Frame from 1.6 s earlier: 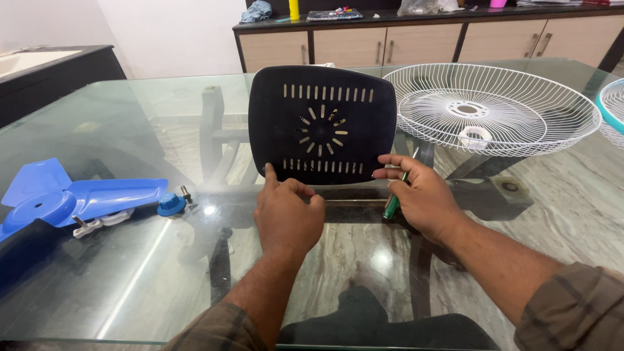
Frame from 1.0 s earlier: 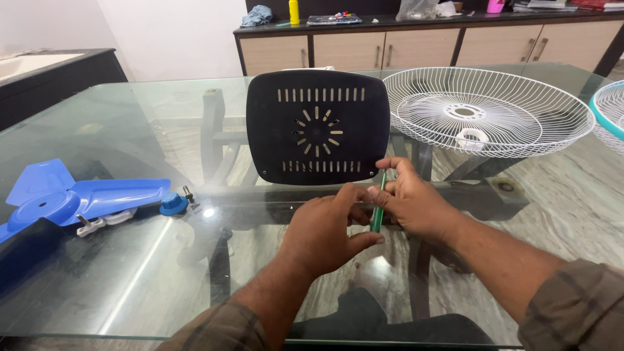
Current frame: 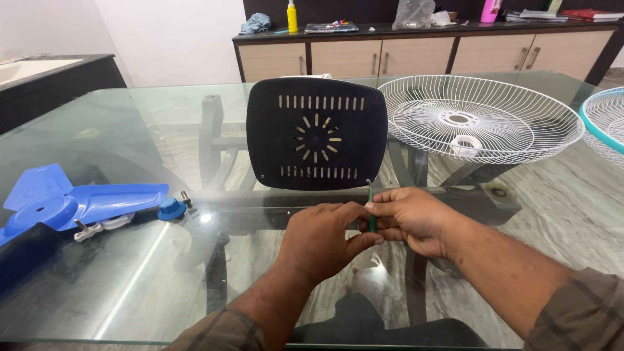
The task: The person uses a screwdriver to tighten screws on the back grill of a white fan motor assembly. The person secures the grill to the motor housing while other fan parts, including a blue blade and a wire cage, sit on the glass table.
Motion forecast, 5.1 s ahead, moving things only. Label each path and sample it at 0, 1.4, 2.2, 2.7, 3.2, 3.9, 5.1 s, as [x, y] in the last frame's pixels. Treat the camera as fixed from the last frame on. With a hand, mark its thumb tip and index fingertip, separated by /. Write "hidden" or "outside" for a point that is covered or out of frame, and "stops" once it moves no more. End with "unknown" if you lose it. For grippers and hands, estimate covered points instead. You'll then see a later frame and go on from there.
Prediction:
green screwdriver: [371, 213] [365, 211] [366, 211] [360, 201] [356, 201] [358, 202] [362, 208]
fan body with black vented plate: [317, 136] [317, 136] [316, 138] [302, 133] [316, 130] [314, 130] [317, 135]
small silver screw: [369, 180] [370, 181] [368, 183] [354, 178] [366, 173] [365, 174] [369, 182]
left hand: [380, 243]/[362, 227] [363, 214]/[367, 228] [365, 216]/[367, 228] [371, 213]/[363, 222] [356, 205]/[359, 219] [356, 208]/[361, 219] [357, 212]/[366, 222]
right hand: [371, 204]/[364, 210] [368, 202]/[363, 211] [390, 203]/[375, 160] [384, 206]/[374, 159] [386, 186]/[385, 167] [371, 187]/[374, 151] [379, 175]/[371, 172]

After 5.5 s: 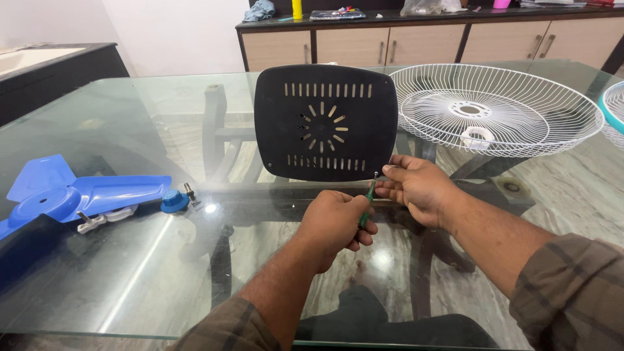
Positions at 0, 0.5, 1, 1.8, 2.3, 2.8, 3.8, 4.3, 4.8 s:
left hand: [363, 203]/[371, 217] [370, 203]/[372, 214] [376, 205]/[375, 217] [378, 208]/[368, 216] [372, 199]/[379, 216] [367, 202]/[375, 216] [370, 199]/[365, 217] [370, 200]/[370, 219] [357, 191]/[370, 211]
right hand: [386, 166]/[377, 165] [386, 168]/[379, 164] [389, 169]/[378, 164] [387, 171]/[377, 165] [386, 174]/[377, 162] [388, 171]/[378, 165] [385, 179]/[377, 167] stops

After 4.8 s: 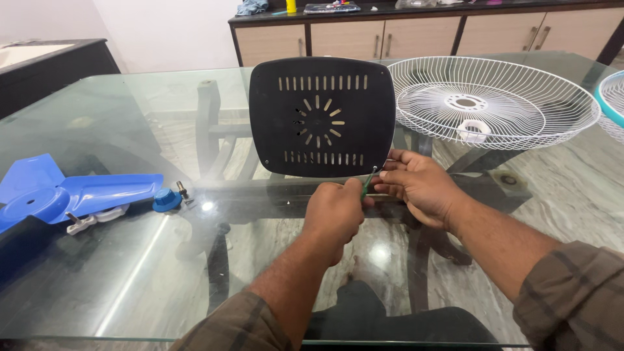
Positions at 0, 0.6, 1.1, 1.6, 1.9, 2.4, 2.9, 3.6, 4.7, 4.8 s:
left hand: [355, 186]/[368, 205] [361, 190]/[365, 208] [364, 190]/[363, 207] [366, 190]/[366, 203] [369, 192]/[363, 209] [370, 188]/[367, 206] [367, 184]/[377, 204] [374, 193]/[369, 207] stops

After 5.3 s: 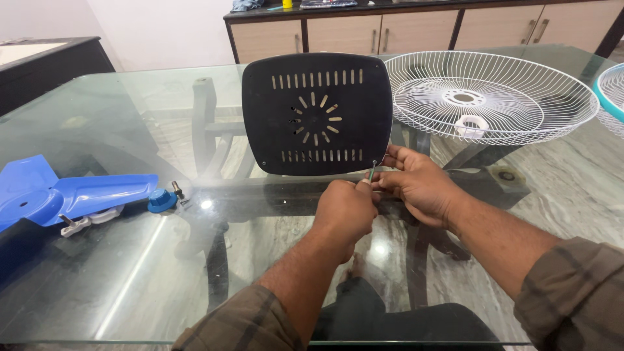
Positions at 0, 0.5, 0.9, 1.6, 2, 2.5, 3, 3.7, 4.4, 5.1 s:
left hand: [368, 181]/[378, 203] [366, 185]/[370, 201] [363, 178]/[374, 201] [362, 181]/[372, 200] [368, 184]/[361, 194] [361, 183]/[366, 199] [362, 178]/[364, 194] [367, 190]/[371, 200] stops

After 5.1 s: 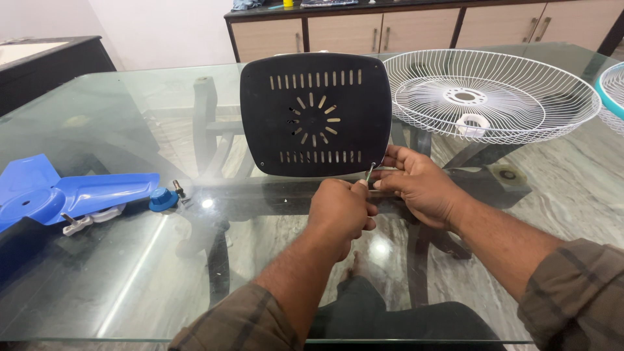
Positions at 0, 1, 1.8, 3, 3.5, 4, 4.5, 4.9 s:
left hand: [363, 182]/[370, 200] [365, 181]/[365, 190] [360, 193]/[362, 190] [361, 177]/[371, 186] [364, 178]/[382, 193] [369, 194]/[364, 193] [364, 180]/[373, 190] [371, 187]/[371, 199]
right hand: [380, 185]/[370, 152] [380, 180]/[371, 152] [380, 179]/[371, 150] [378, 182]/[370, 154] [369, 166]/[376, 153] [372, 161]/[375, 156] [382, 160]/[372, 157] [381, 170]/[374, 154]

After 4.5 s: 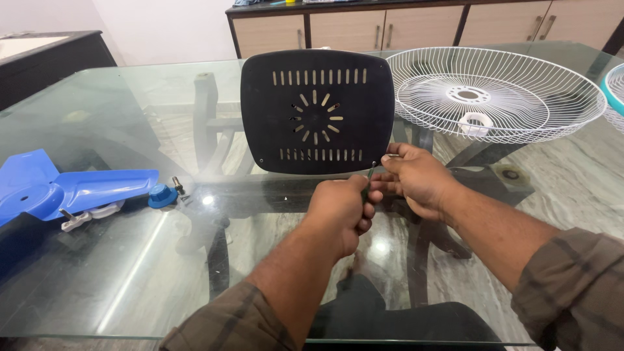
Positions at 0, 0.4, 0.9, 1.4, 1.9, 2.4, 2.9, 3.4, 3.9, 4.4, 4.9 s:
green screwdriver: [367, 187] [368, 177] [370, 175] [371, 176] [369, 175] [368, 177] [368, 175] [366, 178] [353, 168] [238, 159] [255, 158]
fan body with black vented plate: [316, 115] [315, 115] [315, 114] [315, 114] [315, 113] [314, 112] [316, 112] [315, 115] [315, 113] [317, 112] [334, 113]
left hand: [365, 177]/[374, 187] [373, 184]/[372, 196] [368, 181]/[381, 196] [377, 177]/[384, 185] [367, 176]/[378, 188] [364, 175]/[375, 188] [365, 178]/[370, 191] [366, 182]/[367, 190] [349, 166]/[359, 186] [250, 162]/[251, 149] [265, 157]/[265, 156]
right hand: [384, 157]/[374, 154] [382, 166]/[375, 151] [380, 167]/[373, 149] [379, 167]/[374, 150] [380, 167]/[374, 148] [378, 165]/[372, 148] [381, 166]/[375, 148] [379, 167]/[375, 150] [381, 162]/[380, 149] [373, 163]/[390, 154] [383, 163]/[395, 174]

